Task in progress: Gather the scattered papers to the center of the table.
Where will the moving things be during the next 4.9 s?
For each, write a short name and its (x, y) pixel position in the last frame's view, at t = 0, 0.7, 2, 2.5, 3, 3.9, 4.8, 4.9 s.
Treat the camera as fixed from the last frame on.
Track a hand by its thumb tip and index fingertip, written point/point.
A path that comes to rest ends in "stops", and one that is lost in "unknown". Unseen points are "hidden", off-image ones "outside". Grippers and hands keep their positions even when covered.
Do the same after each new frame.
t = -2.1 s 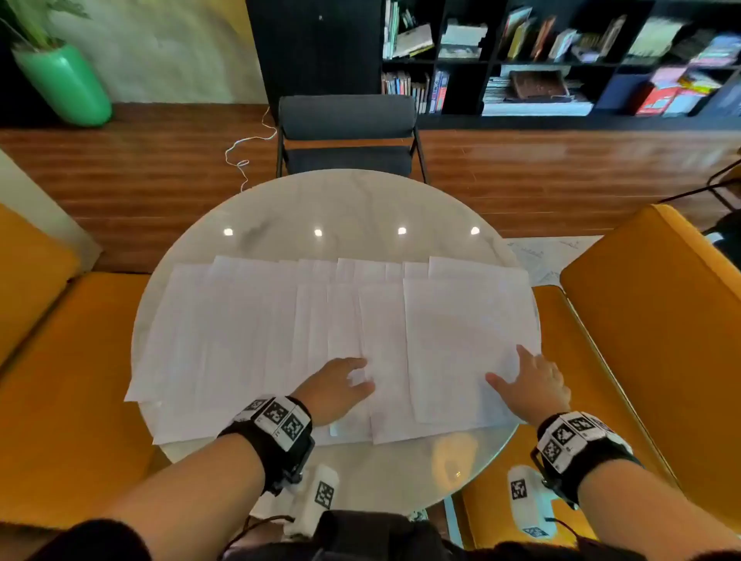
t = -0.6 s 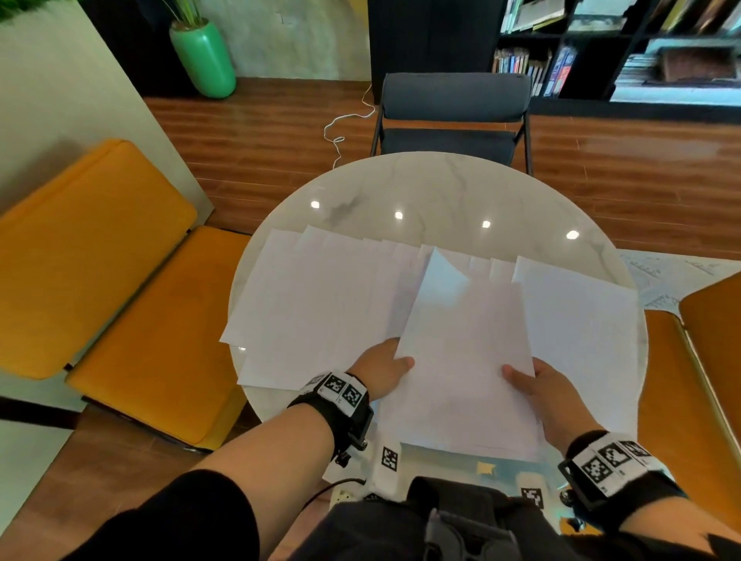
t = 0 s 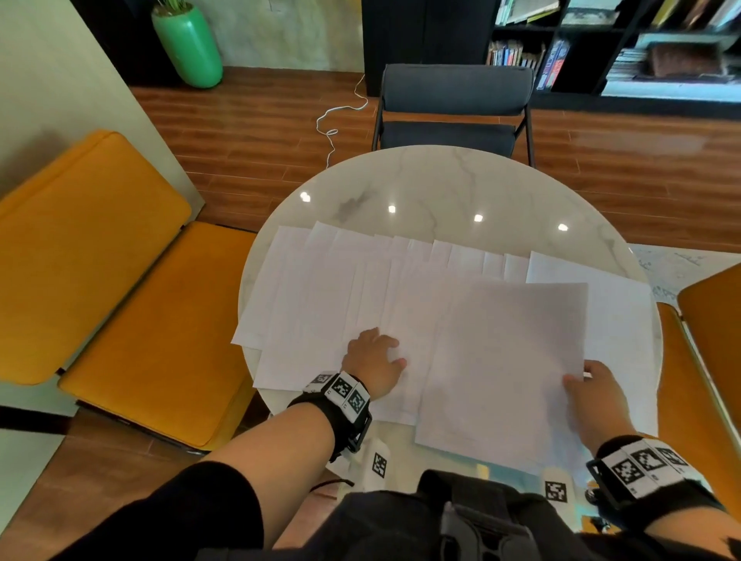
stack of white papers: (504, 372) (481, 370) (449, 367) (443, 357) (430, 339) (426, 361) (384, 359) (382, 360)
left hand: (405, 359)/(398, 343) (437, 361)/(419, 349) (378, 338)/(356, 326) (395, 346)/(383, 320) (362, 318)/(369, 308) (323, 325)/(324, 325) (343, 337)/(335, 332) (332, 342)/(330, 330)
right hand: (570, 379)/(573, 368) (527, 381)/(535, 379) (487, 367)/(498, 363) (487, 355)/(490, 348) (471, 353)/(472, 338) (477, 373)/(488, 363) (420, 358)/(445, 333) (418, 369)/(429, 353)

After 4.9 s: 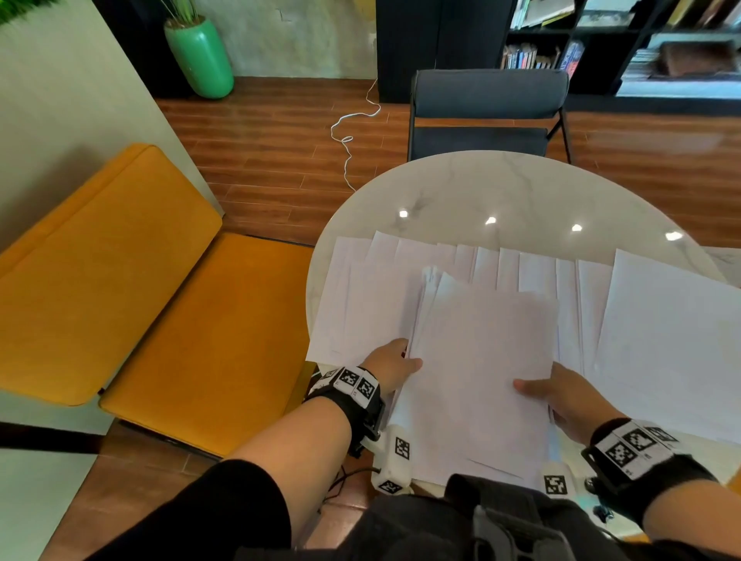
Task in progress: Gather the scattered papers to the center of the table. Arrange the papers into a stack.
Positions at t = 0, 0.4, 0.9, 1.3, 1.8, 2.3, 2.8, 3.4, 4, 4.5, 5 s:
stack of white papers: (475, 376) (475, 380) (475, 379) (448, 352) (488, 328) (520, 351) (510, 356) (493, 357) (494, 355) (503, 359) (483, 357)
white paper sheet: (674, 341) (674, 341) (674, 341) (674, 341) (674, 341) (674, 341) (668, 333) (658, 338) (686, 282) (500, 341) hidden
white paper sheet: hidden hidden hidden hidden hidden hidden hidden hidden outside outside (703, 338)
left hand: (419, 358)/(408, 345) (372, 328)/(342, 313) (373, 335)/(367, 330) (386, 309)/(373, 319) (433, 330)/(442, 317) (475, 329)/(467, 324) (462, 355)/(447, 338) (443, 356)/(423, 336) (443, 351)/(431, 333) (466, 318)/(433, 333) (434, 344)/(422, 338)
right hand: (512, 384)/(515, 366) (516, 383)/(517, 376) (516, 386)/(520, 365) (499, 362)/(500, 342) (546, 325)/(524, 322) (597, 380)/(593, 346) (689, 391)/outside (736, 412)/outside (735, 365)/(725, 365) (577, 399)/(576, 398) (659, 409)/(735, 403)

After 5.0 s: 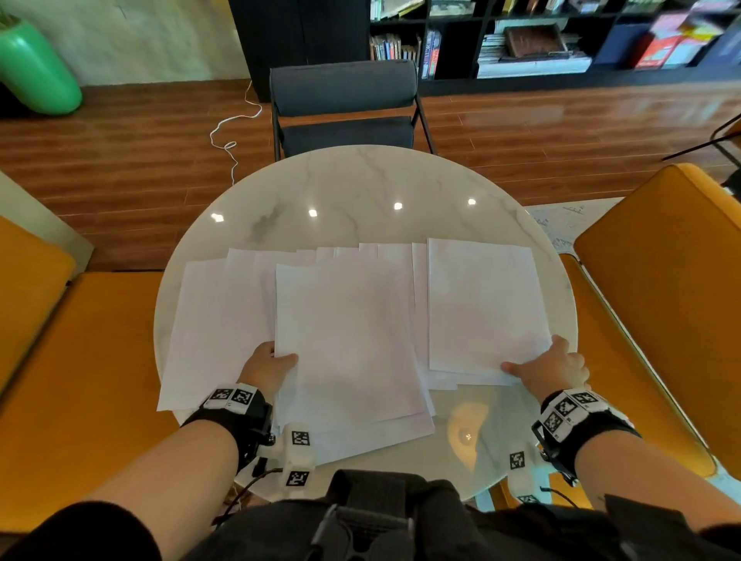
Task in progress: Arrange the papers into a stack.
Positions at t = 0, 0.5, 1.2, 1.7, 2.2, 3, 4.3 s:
stack of white papers: (350, 356) (345, 357) (329, 380) (346, 362) (306, 356) (299, 361) (294, 367)
white paper sheet: (486, 307) (491, 306) (387, 296) (327, 351) hidden hidden hidden
white paper sheet: hidden hidden (469, 312) (469, 312) (453, 319) (406, 321) (371, 324)
left hand: (295, 356)/(289, 351) (293, 362)/(283, 355) (291, 362)/(288, 356) (298, 362)/(279, 353) (256, 357)/(238, 346) (248, 373)/(233, 361) (250, 365)/(234, 358)
right hand: (502, 366)/(557, 344) (511, 364)/(557, 361) (474, 327)/(470, 334) (433, 355)/(448, 369) (480, 377)/(535, 345) (472, 366)/(484, 364) (434, 361)/(480, 341)

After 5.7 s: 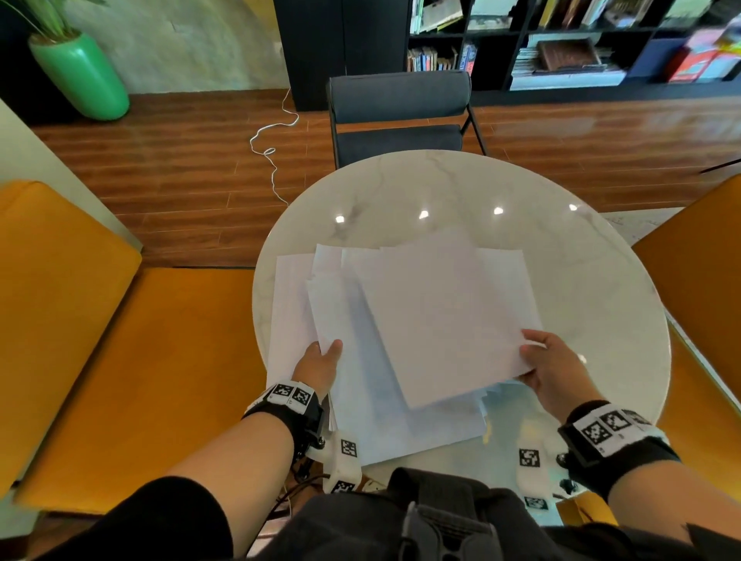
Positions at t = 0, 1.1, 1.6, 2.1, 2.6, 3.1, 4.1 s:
stack of white papers: (376, 387) (432, 350) (442, 358) (443, 359) (445, 359) (447, 356) (459, 407)
small bunch of white sheets: (289, 312) (289, 312) (302, 317) (308, 315) (319, 316) (263, 265) (440, 267)
left hand: (337, 337)/(320, 345) (355, 330)/(354, 315) (284, 351)/(263, 339) (300, 321)/(287, 335) (322, 340)/(304, 336) (248, 310)/(227, 309) (400, 306)/(389, 292)
right hand: (525, 350)/(520, 334) (470, 354)/(477, 350) (487, 366)/(492, 367) (486, 367)/(490, 367) (493, 365)/(497, 364) (498, 364)/(502, 366) (506, 366)/(504, 370)

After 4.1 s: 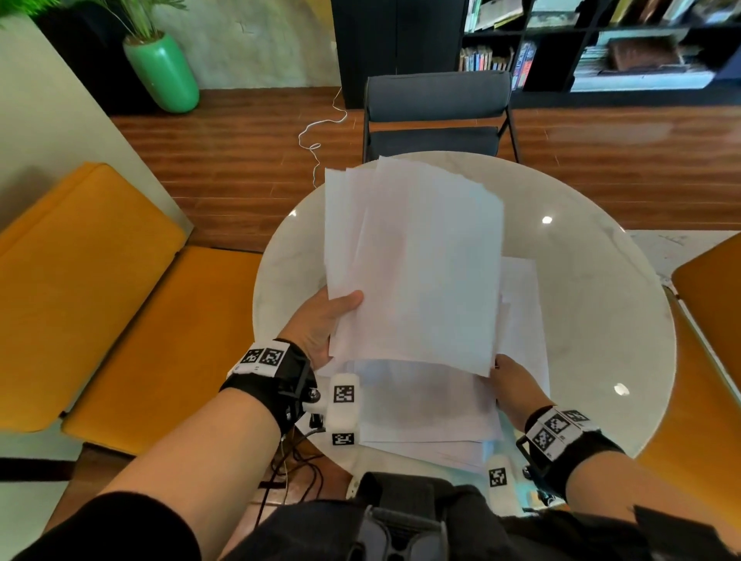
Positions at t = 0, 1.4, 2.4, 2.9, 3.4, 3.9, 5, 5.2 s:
stack of white papers: (426, 405) (496, 360) (494, 356) (483, 364) (483, 365) (511, 358) (525, 373) (525, 372)
pair of white sheets: hidden (377, 314) (334, 218) (470, 343) hidden hidden hidden hidden
small bunch of white sheets: hidden (429, 286) (429, 286) (429, 286) (429, 286) (460, 286) (447, 243) (434, 192)
left hand: (364, 297)/(362, 284) (383, 340)/(369, 339) (315, 282)/(316, 282) (405, 359)/(401, 352) (397, 345)/(399, 316) (422, 336)/(402, 313) (363, 277)/(361, 272) (353, 245)/(349, 241)
right hand: (478, 372)/(478, 376) (533, 386)/(534, 374) (530, 381)/(533, 371) (558, 360)/(556, 373) (533, 356)/(544, 366) (555, 385)/(563, 368) (559, 393)/(568, 382) (562, 393)/(570, 380)

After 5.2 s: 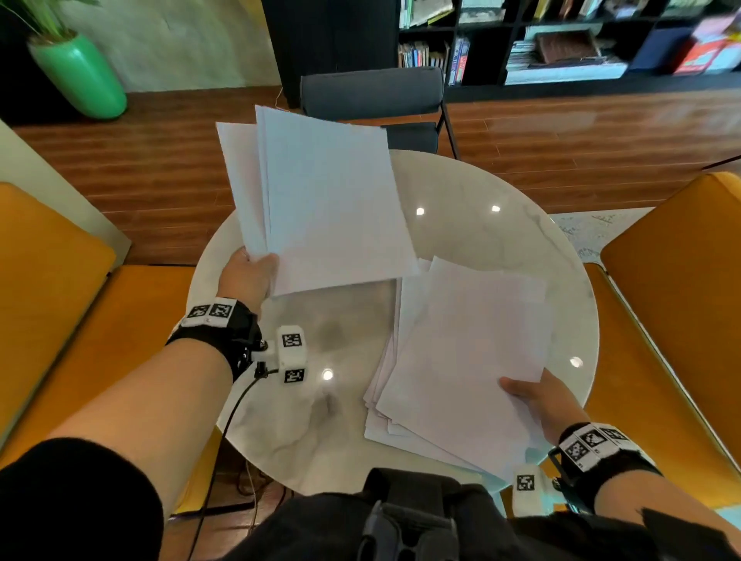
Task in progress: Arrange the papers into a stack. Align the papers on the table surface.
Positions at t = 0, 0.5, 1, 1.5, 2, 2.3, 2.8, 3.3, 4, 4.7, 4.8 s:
stack of white papers: (465, 364) (449, 363) (461, 362) (442, 334) (427, 261) (405, 229) (386, 268) (382, 282) (381, 284) (384, 288) (384, 291)
small bunch of white sheets: (324, 202) (447, 349) hidden hidden hidden hidden hidden hidden hidden hidden hidden
left hand: (279, 255)/(276, 252) (375, 344)/(362, 328) (433, 365)/(398, 324) (399, 330)/(376, 319) (378, 268)/(378, 262) (347, 252)/(342, 229) (328, 248)/(328, 224) (324, 243)/(328, 190) (324, 253)/(313, 211) (334, 277)/(325, 233) (339, 275)/(337, 255)
right hand: (498, 382)/(506, 367) (511, 354)/(510, 369) (495, 347)/(502, 351) (476, 361)/(472, 338) (457, 295)/(458, 272) (446, 266)/(458, 234) (443, 269)/(452, 239) (452, 257)/(454, 205) (438, 266)/(461, 215) (435, 294)/(465, 228) (431, 300)/(440, 262)

